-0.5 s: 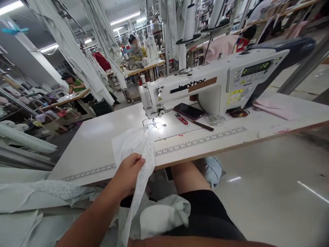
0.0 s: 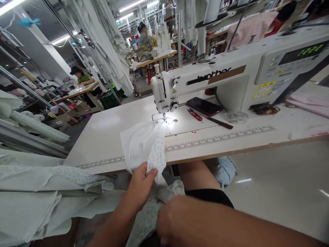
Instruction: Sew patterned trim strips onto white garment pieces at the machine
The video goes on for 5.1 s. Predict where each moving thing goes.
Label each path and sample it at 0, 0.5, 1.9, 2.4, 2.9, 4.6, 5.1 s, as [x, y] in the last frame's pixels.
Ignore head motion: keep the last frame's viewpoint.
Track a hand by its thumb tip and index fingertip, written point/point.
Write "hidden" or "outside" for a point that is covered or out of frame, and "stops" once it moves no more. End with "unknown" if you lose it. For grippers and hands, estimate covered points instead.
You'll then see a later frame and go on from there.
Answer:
white garment with patterned trim: [150, 165] [149, 165] [158, 162] [159, 157] [159, 148] [155, 142] [153, 140]
left hand: [161, 169]/[160, 170] [167, 195]/[160, 181] [166, 131]/[166, 128] [164, 125]/[165, 123] [176, 141]/[172, 130] [171, 140]/[172, 132] [174, 141]/[174, 140]

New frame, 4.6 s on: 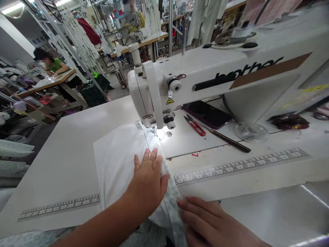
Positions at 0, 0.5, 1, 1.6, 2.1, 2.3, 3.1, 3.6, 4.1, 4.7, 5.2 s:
white garment with patterned trim: [139, 175] [135, 174] [132, 166] [137, 162] [137, 156] [132, 156] [127, 189] [125, 192] [123, 193] [125, 183] [123, 175]
left hand: [163, 171]/[162, 157] [166, 177]/[167, 172] [160, 167]/[161, 161] [148, 135]/[150, 136] [142, 126]/[144, 129] [146, 165]/[148, 171] [154, 233]/[146, 220] [145, 235]/[141, 223] [133, 226]/[142, 227] [143, 220]/[149, 222] [161, 192]/[160, 189]

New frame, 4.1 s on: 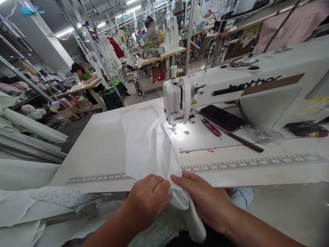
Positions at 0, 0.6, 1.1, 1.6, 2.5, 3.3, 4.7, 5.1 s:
white garment with patterned trim: [157, 163] [158, 158] [154, 154] [160, 148] [163, 149] [153, 152] [157, 153] [159, 143]
left hand: [164, 186]/[171, 188] [172, 183]/[176, 185] [185, 167]/[184, 166] [200, 158]/[200, 163] [205, 175]/[194, 166] [191, 170]/[185, 155] [186, 175]/[192, 169] [179, 153]/[184, 149]
right hand: [171, 176]/[164, 179] [177, 177]/[170, 180] [181, 179]/[181, 184] unknown

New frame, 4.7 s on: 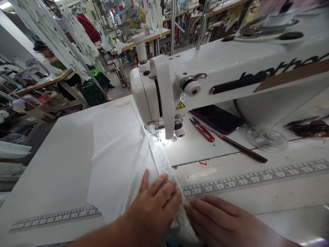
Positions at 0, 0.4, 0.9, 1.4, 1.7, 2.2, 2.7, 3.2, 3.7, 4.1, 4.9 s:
white garment with patterned trim: [134, 175] [136, 159] [135, 153] [136, 151] [134, 149] [135, 150] [135, 154] [139, 160] [141, 160] [143, 159] [144, 163]
left hand: [172, 207]/[180, 194] [162, 172]/[169, 165] [154, 148]/[158, 147] [153, 148]/[159, 146] [153, 144]/[154, 147] [150, 137]/[150, 146] [152, 140]/[152, 144] [154, 154]/[159, 151] [153, 155]/[156, 159] [156, 151]/[160, 147] [159, 155]/[164, 146]
right hand: [204, 232]/[184, 220] [186, 192]/[172, 182] [170, 158]/[165, 157] [173, 151]/[162, 149] [175, 159]/[161, 153] [177, 161]/[163, 151] [170, 159]/[158, 151] [184, 146]/[177, 155] [178, 154]/[162, 148] [181, 151]/[166, 149] [178, 153]/[172, 158]

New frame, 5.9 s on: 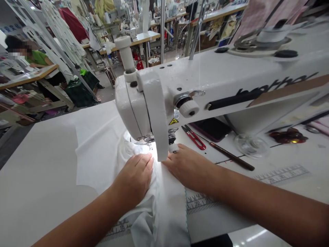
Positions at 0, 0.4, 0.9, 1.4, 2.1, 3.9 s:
white garment with patterned trim: [134, 178] [132, 176] [129, 170] [129, 170] [129, 192] outside
left hand: [150, 169]/[156, 158] [149, 163]/[154, 154] [146, 158]/[152, 151] [145, 157]/[151, 149] [149, 184]/[132, 148] outside
right hand: [174, 164]/[174, 172] [170, 158]/[170, 166] [168, 154]/[172, 163] [167, 152]/[170, 161] outside outside

